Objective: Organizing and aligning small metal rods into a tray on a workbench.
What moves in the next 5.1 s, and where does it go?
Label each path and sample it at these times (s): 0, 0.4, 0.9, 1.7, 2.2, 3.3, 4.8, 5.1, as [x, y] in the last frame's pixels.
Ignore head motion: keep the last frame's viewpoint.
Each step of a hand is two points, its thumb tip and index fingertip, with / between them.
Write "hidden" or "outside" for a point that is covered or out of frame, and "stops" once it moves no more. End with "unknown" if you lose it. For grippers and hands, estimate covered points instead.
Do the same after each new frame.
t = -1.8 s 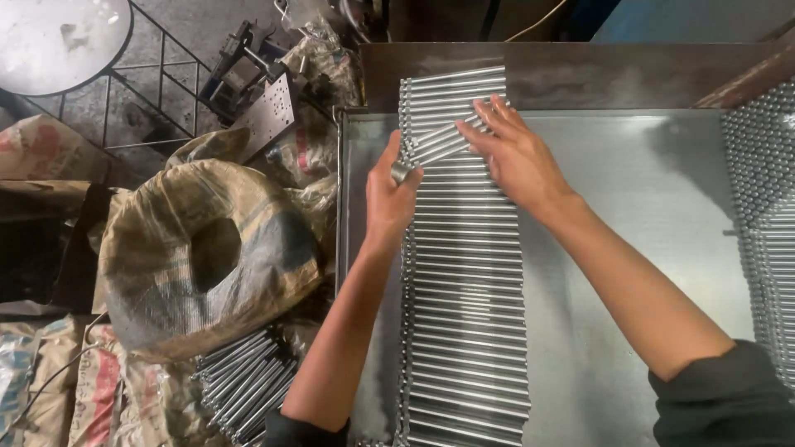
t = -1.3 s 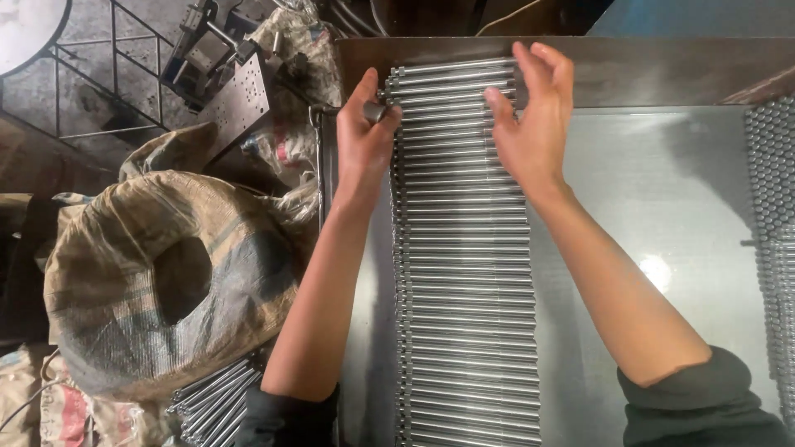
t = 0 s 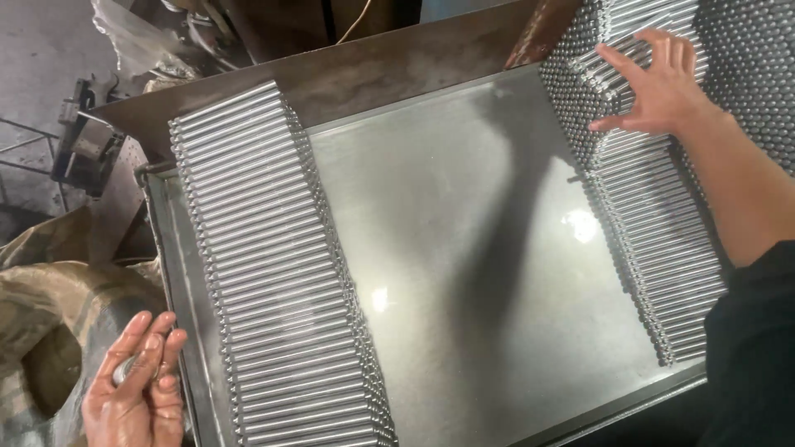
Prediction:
small metal ring gauge: [129, 370] [152, 407] outside [208, 409] [164, 438] hidden hidden hidden
bunch of shiny metal rods: [627, 67] [611, 55] [604, 64] [258, 400] [284, 418] [240, 427] outside [256, 412]
left hand: [158, 339]/[147, 317] [170, 376]/[158, 355] [158, 441]/[135, 404] [196, 373]/[220, 390] [135, 402]/[175, 421] [169, 380]/[206, 405] [137, 444]/outside [100, 427]/[164, 424]
right hand: [592, 124]/[604, 36] [583, 87]/[596, 38] [593, 95]/[583, 60] outside/[219, 366] outside/[236, 430] outside/[259, 440] outside [299, 427]/[262, 405]

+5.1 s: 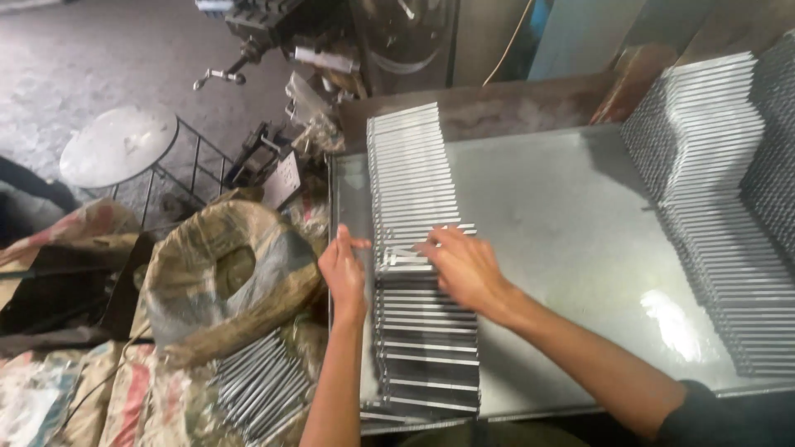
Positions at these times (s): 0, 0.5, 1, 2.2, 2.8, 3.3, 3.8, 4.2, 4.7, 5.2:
small metal ring gauge: hidden hidden hidden [360, 248] [326, 224] [364, 149] [369, 136] [364, 135] [340, 203] [319, 261]
bunch of shiny metal rods: [416, 257] [410, 288] [412, 288] [413, 251] [415, 221] [404, 127] hidden hidden hidden hidden
left hand: [344, 227]/[369, 243] [377, 247]/[393, 273] [374, 243]/[394, 272] [350, 223]/[371, 245] [345, 210]/[340, 203] [380, 145]/[361, 126] [384, 134]/[366, 116] [380, 134]/[368, 119] unknown
right hand: [440, 274]/[420, 255] [430, 308]/[426, 292] [418, 303]/[409, 307] [417, 271]/[410, 258] [446, 240]/[421, 223] [418, 152]/[404, 134] [424, 125]/[461, 90] [458, 122]/[482, 86] [729, 105]/[761, 84] [700, 95]/[723, 80]

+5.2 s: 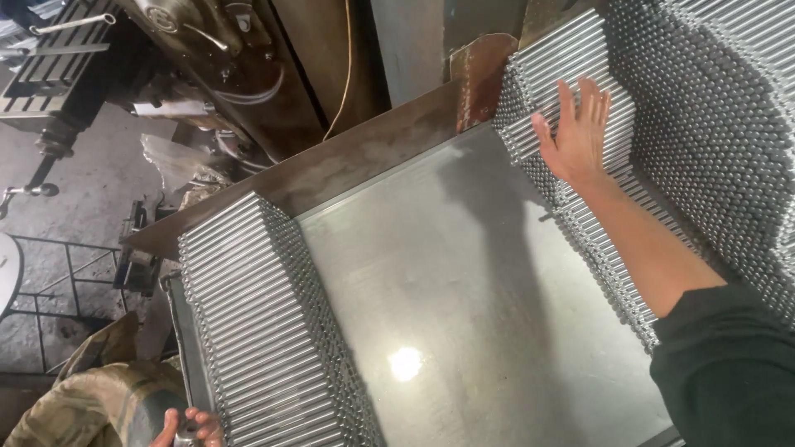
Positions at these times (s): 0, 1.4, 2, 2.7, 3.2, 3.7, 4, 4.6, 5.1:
small metal ring gauge: [185, 436] outside hidden hidden hidden hidden hidden hidden hidden
bunch of shiny metal rods: [559, 122] outside outside outside outside outside outside outside outside
left hand: [173, 408]/[193, 403] outside outside outside outside outside outside outside outside
right hand: [538, 114]/[560, 83] outside outside outside outside outside outside outside outside

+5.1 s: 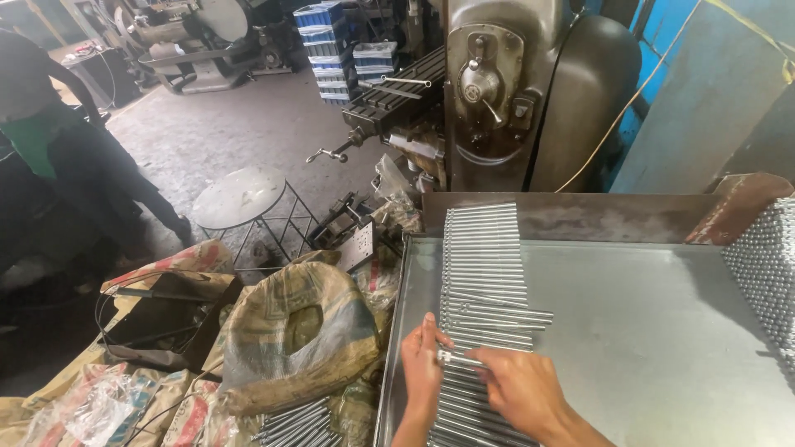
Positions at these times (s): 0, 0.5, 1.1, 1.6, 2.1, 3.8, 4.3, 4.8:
small metal ring gauge: hidden hidden hidden [413, 310] [443, 271] hidden hidden [306, 418]
bunch of shiny metal rods: [470, 361] [471, 358] [498, 317] [498, 308] [490, 261] hidden hidden hidden
bunch of shiny metal rods: hidden hidden hidden hidden hidden outside outside [740, 231]
left hand: [430, 315]/[449, 347] [433, 314]/[451, 346] [438, 316]/[457, 342] [432, 301]/[426, 288] [459, 266]/[443, 246] unknown
right hand: [488, 373]/[468, 357] [472, 364]/[461, 352] [476, 365]/[461, 359] [504, 336]/[491, 311] [493, 285]/[483, 266] outside [782, 267]/[778, 236] [736, 243]/[740, 221]

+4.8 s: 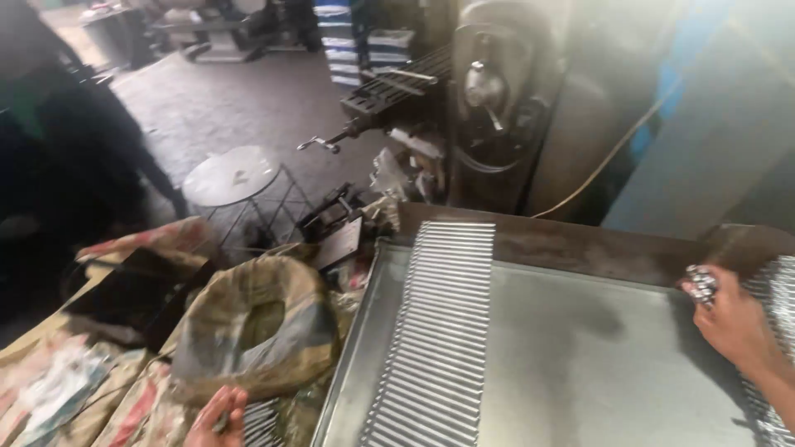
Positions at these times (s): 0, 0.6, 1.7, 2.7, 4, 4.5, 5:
small metal ring gauge: [222, 422] [302, 380] hidden hidden hidden hidden [374, 330]
bunch of shiny metal rods: [702, 286] [417, 360] [395, 366] [393, 364] [399, 376] [401, 370] [409, 349]
left hand: [246, 410]/[234, 394] [300, 351]/[308, 371] [362, 312]/[370, 345] [375, 319]/[383, 351] [353, 317]/[366, 344] [369, 319]/[377, 352] [364, 298]/[379, 322]
right hand: [696, 297]/[703, 274] [384, 374]/[386, 362] [394, 404]/[407, 384] [397, 392]/[403, 367] [433, 406]/[423, 381] [415, 404]/[408, 396] [445, 361]/[425, 342]

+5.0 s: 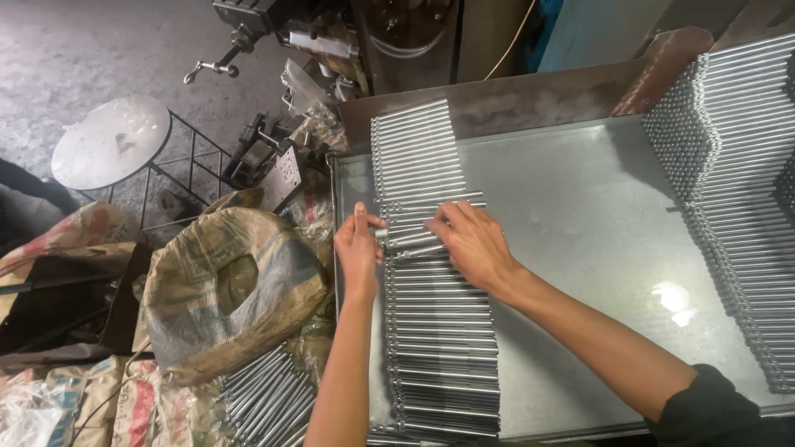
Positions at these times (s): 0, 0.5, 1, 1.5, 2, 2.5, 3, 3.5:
bunch of shiny metal rods: [420, 241] [418, 237] [404, 246] [411, 257] [418, 258] [425, 267] [456, 241] [415, 266]
left hand: [359, 207]/[383, 226] [370, 222]/[378, 228] [353, 213]/[383, 225] [346, 230]/[372, 253] [354, 232]/[381, 253] [381, 233]/[405, 259] [357, 229]/[384, 244] [370, 234]/[387, 258]
right hand: [457, 240]/[433, 229] [451, 239]/[429, 229] [432, 263]/[416, 257] [445, 274]/[430, 265] [452, 279]/[436, 256] [454, 289]/[434, 277] [429, 242]/[423, 240] [435, 282]/[416, 270]

